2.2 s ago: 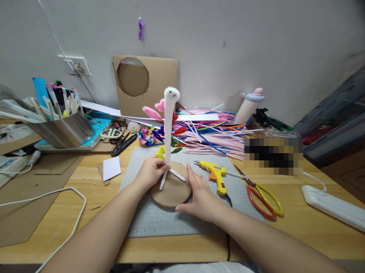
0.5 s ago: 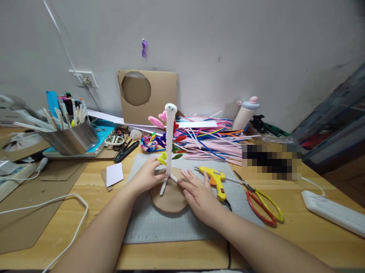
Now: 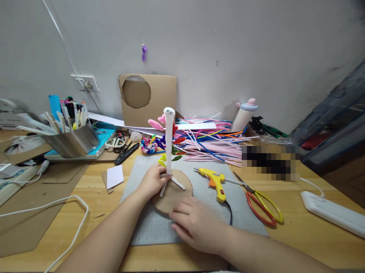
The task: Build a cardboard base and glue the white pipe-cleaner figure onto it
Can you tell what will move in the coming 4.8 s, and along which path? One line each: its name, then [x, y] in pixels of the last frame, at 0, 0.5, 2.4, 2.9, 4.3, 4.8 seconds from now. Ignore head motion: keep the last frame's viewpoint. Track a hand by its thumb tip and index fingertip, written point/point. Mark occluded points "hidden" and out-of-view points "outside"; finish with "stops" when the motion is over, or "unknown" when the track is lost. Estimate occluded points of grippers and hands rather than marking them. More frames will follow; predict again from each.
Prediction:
left hand: [170, 175]/[170, 175] [170, 175]/[169, 176] [171, 168]/[170, 164] [169, 170]/[170, 170] [165, 191]/[165, 175] [168, 192]/[168, 175]
right hand: [175, 226]/[173, 224] [177, 216]/[170, 215] [176, 216]/[169, 216] [183, 190]/[173, 176] [182, 194]/[172, 179] [182, 194]/[172, 178]

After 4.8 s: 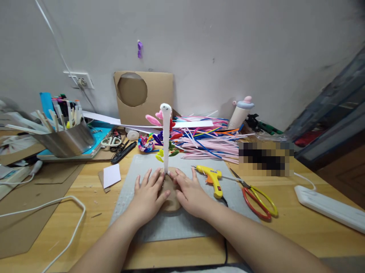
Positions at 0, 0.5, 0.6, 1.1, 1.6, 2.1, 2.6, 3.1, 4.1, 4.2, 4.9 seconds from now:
left hand: [166, 190]/[165, 173] [166, 190]/[169, 174] [166, 189]/[169, 175] [167, 186]/[166, 174] [152, 171]/[152, 164] [167, 169]/[167, 164] [169, 171]/[169, 166] [166, 168]/[166, 163] [157, 175]/[160, 175] [158, 175]/[160, 176] [167, 166]/[163, 160]
right hand: [179, 192]/[170, 175] [180, 192]/[169, 177] [180, 192]/[169, 177] [178, 193]/[168, 178] [182, 193]/[183, 171] [170, 219]/[178, 171] [169, 216]/[177, 169] [169, 216]/[175, 169] [181, 187]/[178, 172] [182, 185]/[176, 174] [168, 215]/[176, 169]

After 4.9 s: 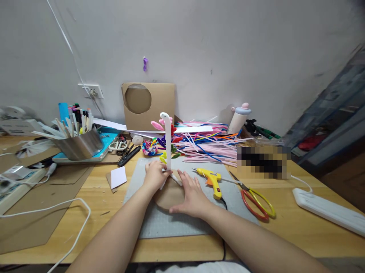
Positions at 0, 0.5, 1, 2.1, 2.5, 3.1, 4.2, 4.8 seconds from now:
left hand: [169, 168]/[166, 163] [170, 170]/[166, 166] [169, 169]/[165, 165] [168, 170]/[166, 171] [158, 180]/[161, 172] [171, 194]/[171, 176] [166, 193]/[166, 178] [167, 199]/[166, 183]
right hand: [170, 214]/[178, 172] [170, 214]/[178, 172] [170, 214]/[178, 172] [170, 208]/[178, 172] [179, 184]/[176, 171] [176, 186]/[172, 174] [176, 186]/[173, 172] [183, 188]/[177, 181]

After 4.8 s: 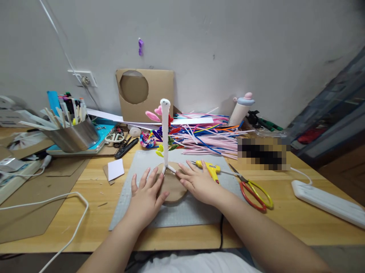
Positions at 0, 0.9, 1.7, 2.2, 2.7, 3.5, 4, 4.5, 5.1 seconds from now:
yellow hot glue gun: [212, 169] [212, 169] [212, 169] [212, 169] [212, 169] [212, 160] [243, 137] [193, 157] [182, 165]
left hand: [164, 191]/[164, 176] [166, 190]/[164, 177] [167, 185]/[167, 168] [169, 188]/[170, 171] [161, 184]/[161, 167] [152, 179]/[152, 173] [150, 171]/[154, 167] [158, 165]/[160, 164] [157, 168]/[160, 166]
right hand: [181, 181]/[175, 173] [178, 180]/[174, 176] [173, 177]/[167, 165] [173, 179]/[167, 167] [195, 159]/[192, 156] [210, 173]/[209, 168] [228, 145]/[227, 143] [187, 163]/[189, 166] [180, 171]/[177, 169]

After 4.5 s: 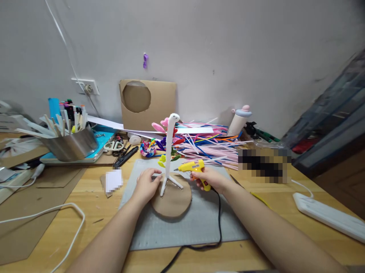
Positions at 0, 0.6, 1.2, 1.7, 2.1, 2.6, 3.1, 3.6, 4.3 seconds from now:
yellow hot glue gun: [197, 168] [185, 176] [185, 177] [189, 176] [190, 173] [194, 171] [198, 170] [199, 169] [201, 175]
left hand: [160, 175]/[161, 174] [159, 179]/[162, 176] [157, 179]/[164, 178] [158, 182]/[165, 184] [165, 182]/[167, 181] [165, 184]/[166, 185] [163, 187]/[165, 187] [164, 180]/[165, 181] [163, 183]/[168, 179]
right hand: [191, 174]/[191, 177] [183, 183]/[179, 181] [183, 184]/[180, 181] [185, 181]/[190, 190] [187, 178]/[192, 186] [191, 173]/[192, 182] [196, 170]/[194, 175] [198, 169]/[196, 176] [176, 187]/[170, 176]

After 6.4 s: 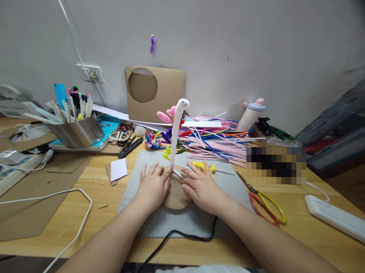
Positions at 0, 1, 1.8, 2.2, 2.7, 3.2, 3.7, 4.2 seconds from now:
left hand: [167, 178]/[171, 172] [169, 176]/[174, 175] [172, 175]/[169, 177] [165, 165]/[165, 176] [170, 167]/[168, 164] [174, 167]/[171, 172] stops
right hand: [183, 185]/[179, 185] [181, 188]/[175, 180] [182, 188]/[176, 181] [182, 187]/[175, 178] [181, 186]/[177, 183] [181, 184]/[179, 185] [186, 189]/[184, 190] [204, 189]/[205, 190]

